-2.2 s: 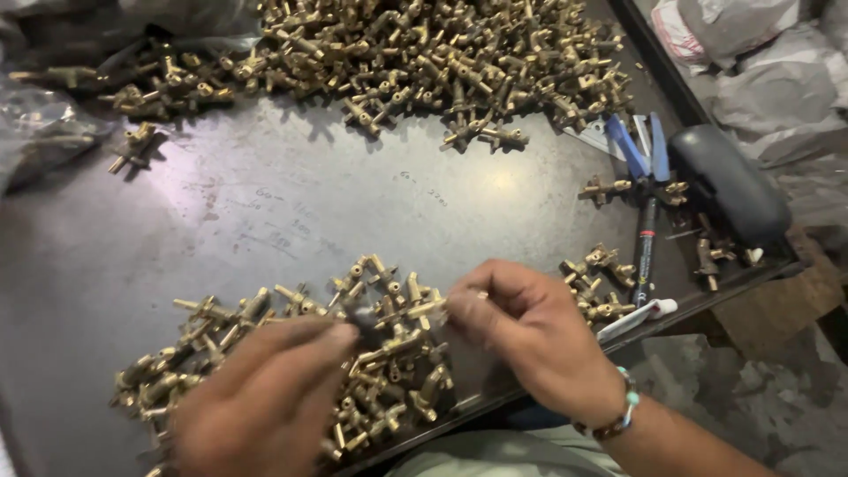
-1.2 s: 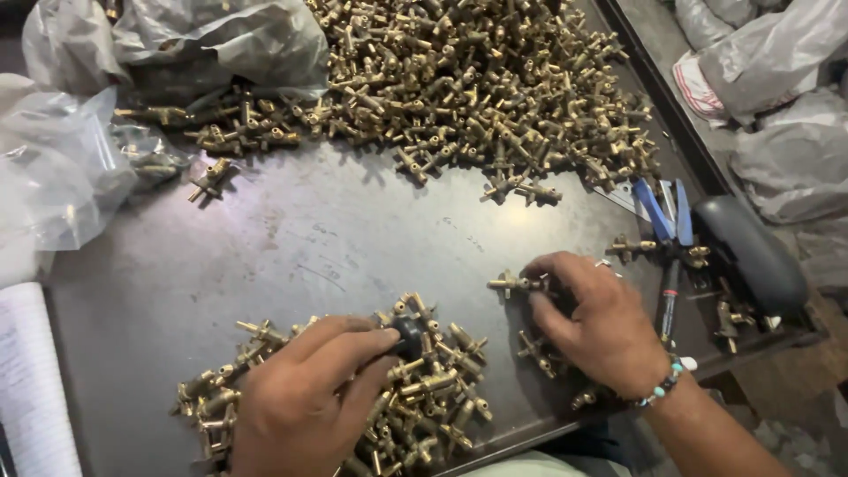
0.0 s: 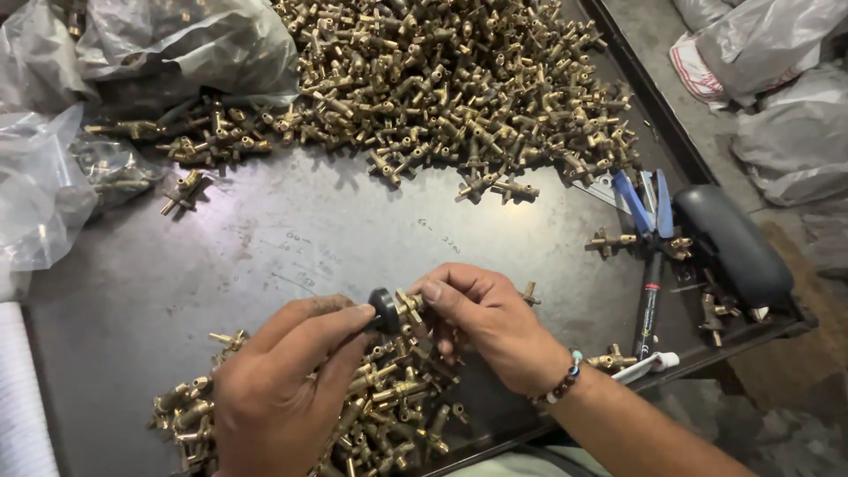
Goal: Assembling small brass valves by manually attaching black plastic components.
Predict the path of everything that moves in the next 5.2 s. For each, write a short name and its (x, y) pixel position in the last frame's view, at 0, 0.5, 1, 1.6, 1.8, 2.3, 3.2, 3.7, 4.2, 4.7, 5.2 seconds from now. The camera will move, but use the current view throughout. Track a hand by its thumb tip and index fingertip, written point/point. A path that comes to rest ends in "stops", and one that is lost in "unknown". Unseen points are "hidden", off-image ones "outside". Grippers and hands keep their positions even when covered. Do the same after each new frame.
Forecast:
black plastic knob: (383, 311) (396, 321) (403, 313) (402, 349) (412, 359) (389, 379) (465, 349) (470, 353) (447, 350) (294, 352) (434, 358)
brass valve: (411, 307) (416, 316) (428, 303) (425, 346) (437, 352) (425, 371) hidden hidden hidden hidden hidden
brass valve: (529, 295) (529, 295) (529, 295) (529, 295) (529, 295) (529, 295) (496, 330) (491, 346) (469, 342) hidden hidden
brass valve: hidden hidden hidden hidden hidden hidden hidden hidden hidden (516, 351) (522, 333)
left hand: (365, 334)/(360, 310) (381, 341)/(376, 311) (386, 337)/(381, 306) (382, 353)/(385, 340) (391, 372)/(394, 343) (368, 416)/(366, 386) (447, 368)/(439, 344) (451, 373)/(446, 349) (420, 363)/(424, 344) (281, 377)/(270, 355) (422, 378)/(416, 355)
right hand: (431, 287)/(414, 305) (431, 295)/(415, 315) (451, 291)/(432, 310) (446, 340)/(430, 329) (440, 360)/(429, 340) (461, 357)/(465, 383) (516, 314)/(505, 300) (493, 314)/(494, 342) (475, 333)/(471, 357) (512, 318)/(516, 293) (529, 353)/(534, 329)

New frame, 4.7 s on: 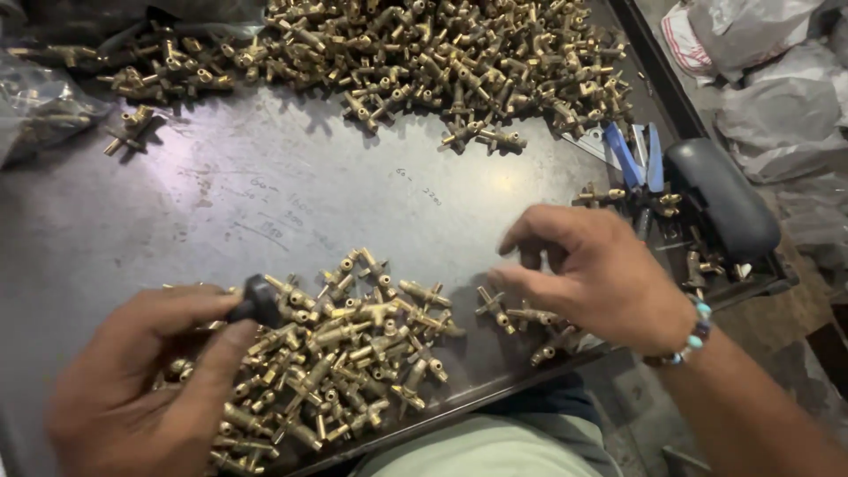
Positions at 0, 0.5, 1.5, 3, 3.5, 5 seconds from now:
black plastic knob: (258, 302) (411, 310) (451, 313) (382, 313) (457, 312) (294, 336)
brass valve: (496, 309) (502, 291) (478, 307) hidden hidden hidden
brass valve: (535, 317) hidden hidden (539, 313) (497, 302) hidden
left hand: (244, 328)/(231, 304) (397, 330)/(392, 306) (434, 331)/(426, 304) (364, 331)/(355, 309) (434, 330)/(431, 307) (272, 366)/(271, 338)
right hand: (493, 275)/(498, 250) (508, 312)/(515, 287) (480, 306)/(467, 313) (544, 335)/(556, 294) (511, 309)/(498, 286) (548, 338)/(538, 299)

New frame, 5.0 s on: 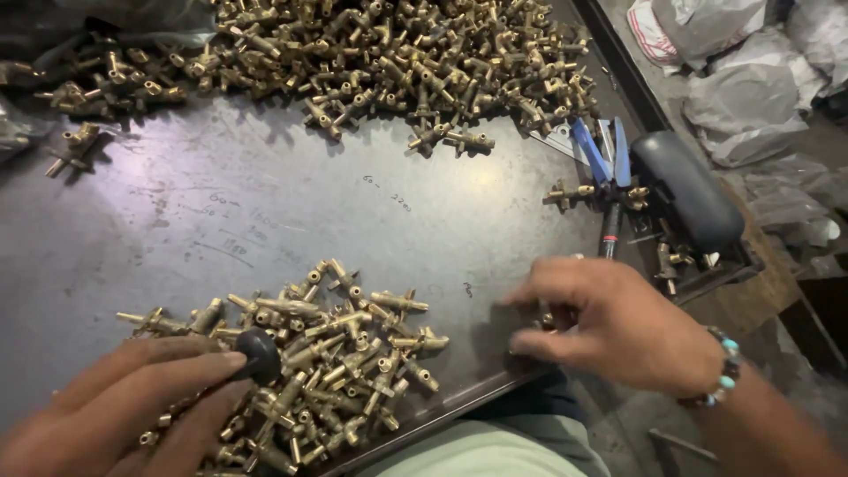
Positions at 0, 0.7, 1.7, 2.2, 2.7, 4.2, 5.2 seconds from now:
black plastic knob: (257, 356) (372, 343) (405, 312) (411, 305) (411, 317) (260, 365) (397, 349)
brass valve: (546, 321) (496, 281) (465, 279) (458, 286) (441, 304) hidden hidden
brass valve: hidden hidden (572, 311) (572, 311) (572, 311) (567, 308) (444, 337)
left hand: (235, 391)/(231, 361) (359, 375)/(349, 342) (390, 337)/(377, 312) (396, 331)/(383, 307) (392, 342)/(381, 315) (245, 391)/(238, 365) (379, 378)/(368, 353)
right hand: (521, 339)/(509, 300) (494, 304)/(500, 294) (491, 289)/(482, 279) (489, 292)/(467, 283) (450, 320)/(431, 297) (557, 329)/(576, 294) (459, 344)/(457, 326)

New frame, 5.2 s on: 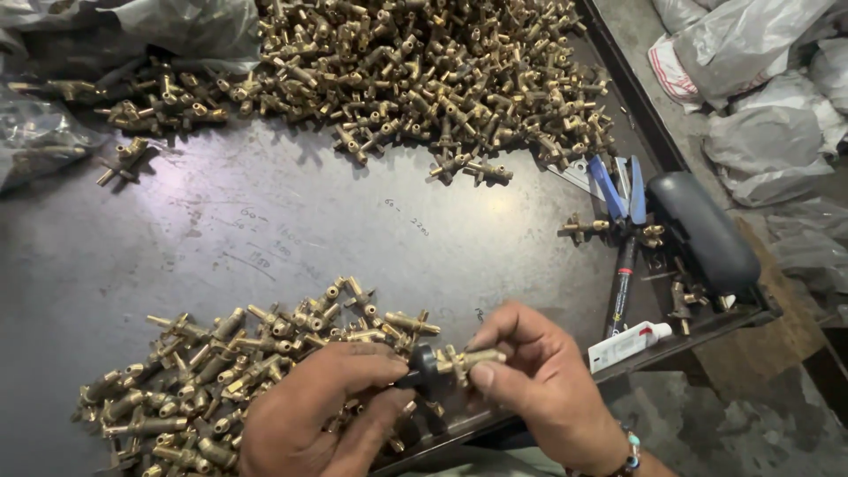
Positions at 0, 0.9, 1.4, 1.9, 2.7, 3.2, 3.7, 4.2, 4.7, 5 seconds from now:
black plastic knob: (423, 370) (395, 379) (267, 368) (364, 343) (302, 327) (373, 364) (376, 365) (297, 377) (349, 371) (417, 373)
brass valve: (466, 362) (433, 359) (421, 365) (421, 365) (421, 365) (430, 358) (405, 365) hidden hidden hidden
brass valve: (488, 171) (488, 171) (488, 169) (475, 216) hidden hidden hidden hidden (478, 362) (485, 365)
left hand: (404, 397)/(396, 372) (369, 405)/(375, 395) (248, 399)/(241, 368) (352, 375)/(344, 346) (290, 354)/(271, 331) (358, 392)/(345, 366) (359, 393)/(349, 364) (279, 409)/(267, 378) (331, 401)/(320, 371) (398, 397)/(391, 366)
right hand: (481, 369)/(479, 352) (444, 359)/(435, 355) (485, 180)/(502, 168) (482, 231)/(487, 217) (469, 371)/(464, 339) (461, 371)/(454, 350) (441, 382)/(430, 334) outside/(480, 447) (497, 371)/(489, 362) (506, 352)/(488, 357)

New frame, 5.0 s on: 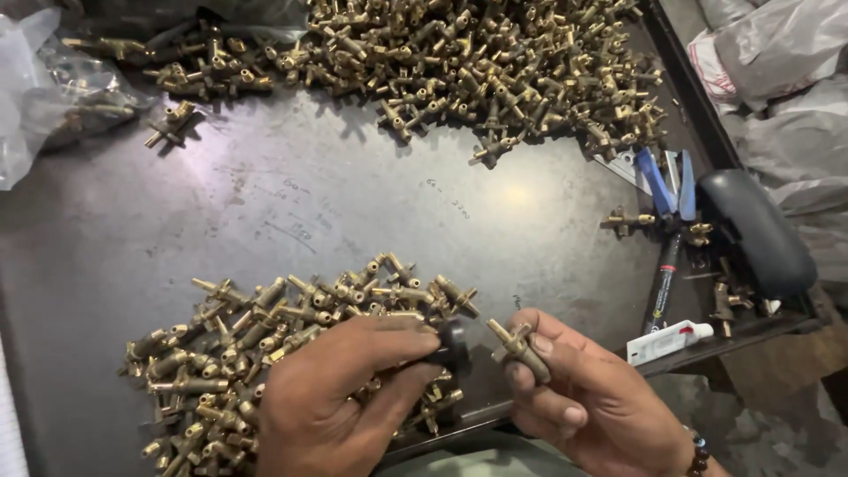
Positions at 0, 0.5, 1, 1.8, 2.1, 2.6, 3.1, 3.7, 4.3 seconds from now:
black plastic knob: (452, 348) (480, 354) (482, 357) (452, 329) (432, 334) (331, 315) (361, 330) (434, 348) (415, 331)
brass valve: hidden hidden hidden hidden hidden hidden hidden (461, 339) (448, 322)
brass valve: (518, 347) (518, 373) (510, 363) (494, 323) (474, 323) hidden hidden hidden hidden
left hand: (430, 372)/(427, 339) (452, 374)/(453, 346) (455, 383)/(468, 355) (427, 347)/(428, 317) (408, 353)/(408, 325) (319, 338)/(306, 308) (342, 355)/(333, 323) (411, 373)/(404, 343) (392, 350)/(391, 322)
right hand: (540, 336)/(519, 341) (530, 351)/(508, 352) (499, 327)/(492, 349) (505, 334)/(493, 316) (482, 337)/(472, 313) (439, 362)/(397, 338) (450, 360)/(417, 347) (484, 349)/(475, 325) (469, 338)/(459, 317)

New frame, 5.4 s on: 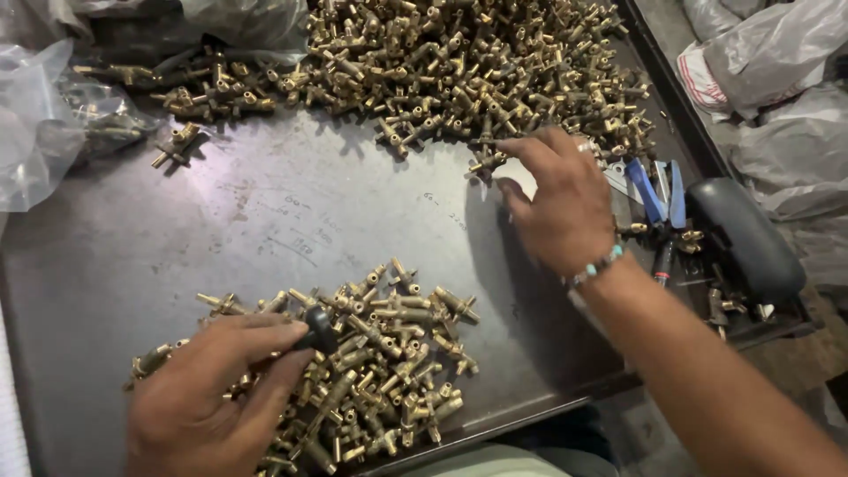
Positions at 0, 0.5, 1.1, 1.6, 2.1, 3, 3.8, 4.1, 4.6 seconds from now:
black plastic knob: (318, 331) (367, 323) (458, 291) (461, 305) (438, 322) (298, 378) (382, 293) (411, 287) (410, 293)
brass valve: (486, 164) (484, 179) (479, 282) (481, 302) (464, 318) hidden hidden hidden hidden
brass valve: hidden hidden hidden hidden hidden (396, 135) (434, 268) (448, 259) (439, 286)
left hand: (303, 354)/(293, 330) (352, 348)/(343, 316) (432, 308)/(434, 282) (438, 322)/(442, 297) (420, 343)/(423, 306) (294, 407)/(275, 385) (366, 316)/(358, 292) (397, 307)/(390, 284) (390, 304)/(388, 293)
right hand: (500, 184)/(503, 146) (500, 192)/(507, 179) (498, 282)/(477, 283) (494, 293)/(479, 304) (467, 322)/(457, 324) (396, 148)/(424, 135) (455, 267)/(436, 255) (469, 254)/(445, 251) (451, 299)/(438, 278)

